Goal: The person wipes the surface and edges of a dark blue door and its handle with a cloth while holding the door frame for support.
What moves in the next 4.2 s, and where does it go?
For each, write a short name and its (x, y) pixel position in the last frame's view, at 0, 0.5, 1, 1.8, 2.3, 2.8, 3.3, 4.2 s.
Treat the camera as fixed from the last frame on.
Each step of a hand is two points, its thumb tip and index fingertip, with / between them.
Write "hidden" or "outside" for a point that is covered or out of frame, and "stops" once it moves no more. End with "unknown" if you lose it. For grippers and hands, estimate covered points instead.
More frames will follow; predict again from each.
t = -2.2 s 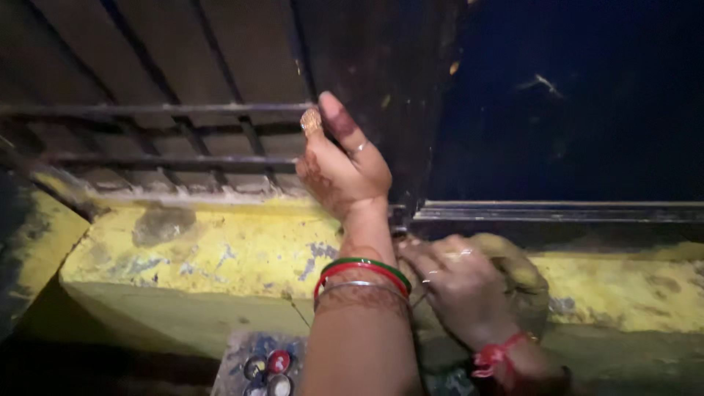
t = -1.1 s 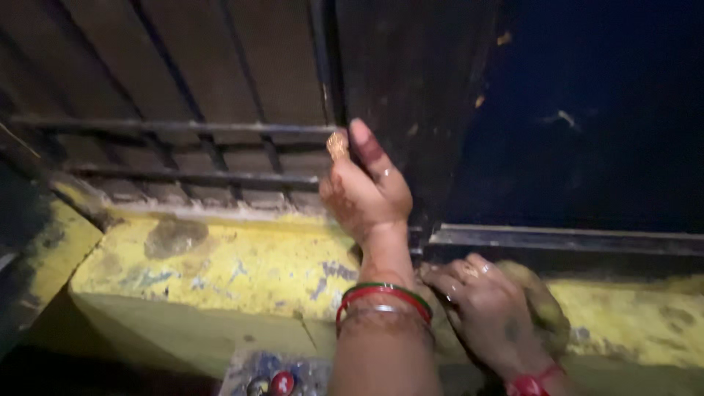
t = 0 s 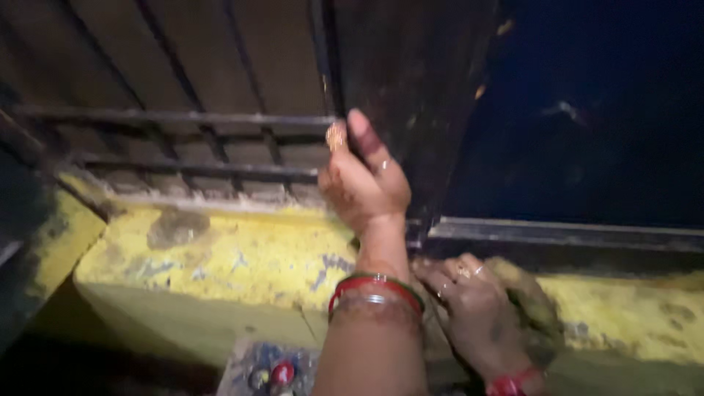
brown cloth: (528, 301) (506, 300) (503, 295) (492, 301) (459, 312) (542, 308) (579, 313) (552, 295)
left hand: (362, 119)/(357, 126) (358, 125)/(355, 129) (358, 121)/(351, 127) (361, 122)/(353, 124) (356, 127)/(354, 134) (348, 126)/(351, 135) (347, 125)/(354, 143) (303, 147)/(277, 124)
right hand: (430, 297)/(417, 265) (419, 308)/(411, 289) (420, 284)/(413, 263) (416, 321)/(406, 302) (509, 287)/(507, 260) (629, 297)/(646, 272) (655, 297)/(682, 278) (633, 283)/(663, 263)

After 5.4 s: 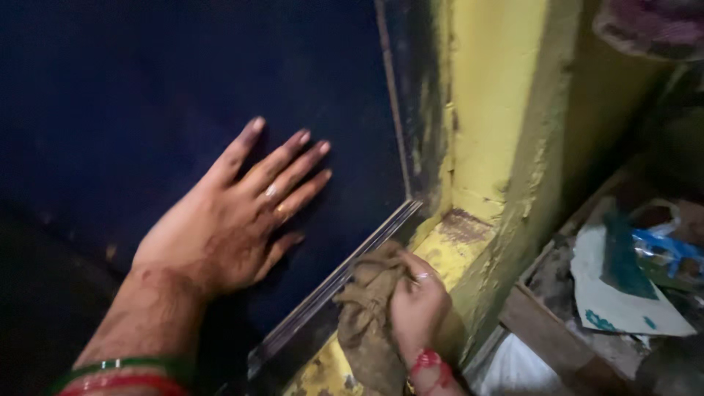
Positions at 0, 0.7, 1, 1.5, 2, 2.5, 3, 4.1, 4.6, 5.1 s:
brown cloth: (368, 314) (375, 292) (411, 262) (422, 242) (406, 197) (416, 234) (417, 213) (413, 232) (395, 239) (373, 279)
left hand: (316, 242)/(343, 162) (314, 235)/(339, 165) (309, 237)/(337, 168) (308, 243)/(340, 170) (308, 238)/(340, 164) (309, 237)/(345, 159) (311, 238)/(343, 163) (309, 232)/(334, 167) (302, 235)/(334, 170) (310, 239)/(334, 166)
right hand: (406, 275)/(403, 250) (400, 251)/(406, 239) (433, 219)/(443, 208) (443, 191)/(454, 204) (434, 154)/(445, 147) (430, 190)/(434, 161) (432, 190)/(424, 159) (432, 197)/(429, 179) (408, 211)/(426, 190) (394, 254)/(400, 230)

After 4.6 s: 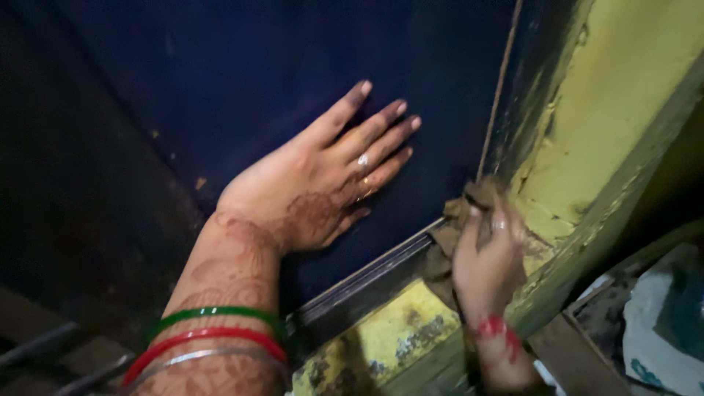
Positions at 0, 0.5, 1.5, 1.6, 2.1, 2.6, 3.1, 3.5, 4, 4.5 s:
brown cloth: (451, 236) (418, 272) (442, 270) (429, 280) (453, 271) (448, 269) (468, 244) (474, 215) (479, 221) (477, 180)
left hand: (370, 212)/(419, 150) (378, 217)/(422, 146) (376, 215)/(421, 145) (377, 215)/(418, 146) (378, 220)/(426, 148) (373, 217)/(429, 143) (372, 217)/(429, 143) (378, 220)/(431, 146) (382, 222)/(432, 146) (369, 225)/(422, 152)
right hand: (473, 210)/(497, 193) (446, 251)/(456, 228) (477, 239)/(484, 220) (467, 249)/(471, 228) (491, 235)/(489, 211) (484, 237)/(488, 214) (498, 206)/(521, 190) (514, 172)/(532, 153) (513, 168)/(523, 151) (530, 126)/(550, 101)

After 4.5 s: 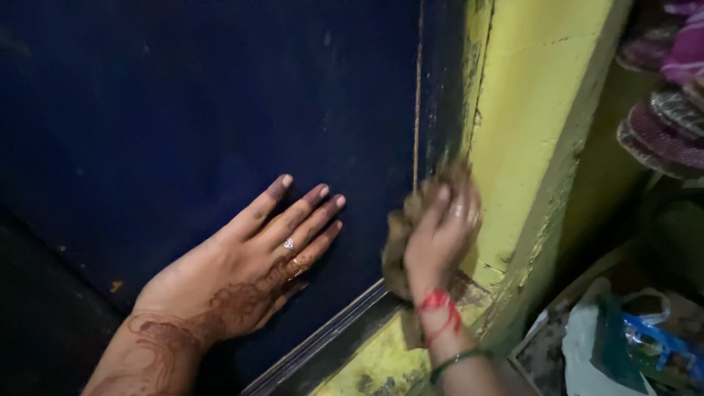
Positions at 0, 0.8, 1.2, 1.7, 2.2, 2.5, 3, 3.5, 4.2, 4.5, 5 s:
brown cloth: (407, 242) (404, 240) (393, 297) (396, 306) (387, 317) (386, 314) (393, 312) (402, 304) stops
left hand: (302, 301)/(346, 227) (321, 298)/(354, 223) (319, 300)/(348, 221) (316, 304)/(352, 227) (303, 292)/(343, 224) (306, 290)/(345, 223) (313, 313)/(345, 234) (312, 308)/(344, 231) (317, 303)/(349, 229) (316, 308)/(349, 230) (303, 299)/(347, 224)
right hand: (444, 193)/(458, 170) (450, 183)/(437, 191) (440, 255)/(436, 252) (439, 265)/(434, 263) (427, 279)/(424, 288) (424, 284)/(433, 273) (429, 279)/(440, 266) (424, 287)/(440, 265) (435, 273)/(444, 242) (436, 277)/(444, 248) (434, 274)/(441, 242)

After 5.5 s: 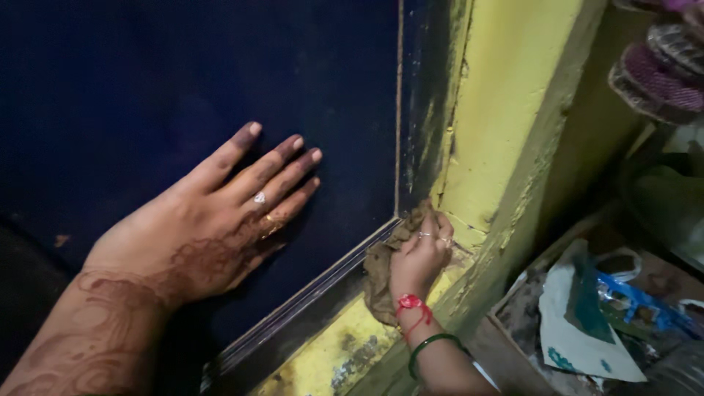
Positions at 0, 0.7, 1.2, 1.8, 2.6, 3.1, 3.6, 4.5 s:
brown cloth: (383, 268) (384, 268) (391, 265) (382, 264) (382, 265) (379, 272) (379, 274) (311, 321)
left hand: (275, 262)/(323, 185) (281, 261)/(321, 183) (280, 247)/(324, 175) (297, 251)/(326, 187) (284, 263)/(326, 181) (279, 256)/(318, 181) stops
right hand: (417, 238)/(427, 207) (422, 236)/(434, 214) (429, 233)/(449, 213) (417, 233)/(434, 209) (413, 234)/(424, 209) (413, 240)/(421, 209) (412, 235)/(419, 197) (337, 309)/(351, 295)

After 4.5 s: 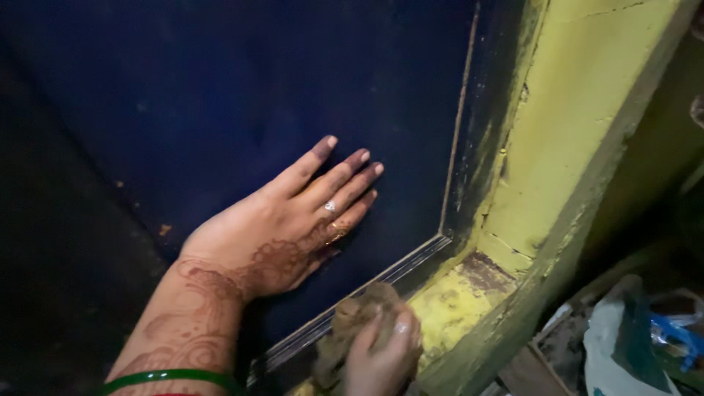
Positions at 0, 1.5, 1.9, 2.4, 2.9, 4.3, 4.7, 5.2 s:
brown cloth: (352, 328) (397, 323) (392, 329) (388, 333) (386, 335) (383, 337) (385, 348) (384, 345)
left hand: (343, 256)/(383, 189) (335, 247)/(373, 183) (349, 250)/(382, 187) (350, 258)/(383, 191) (356, 264)/(392, 196) (356, 257)/(385, 193) (364, 255)/(390, 195) (361, 254)/(385, 198)
right hand: (379, 318)/(393, 306) (441, 276)/(445, 263) (433, 282)/(441, 265) (426, 292)/(434, 269) (429, 296)/(438, 270) (419, 294)/(430, 277) (420, 297)/(428, 273) (416, 299)/(423, 284)

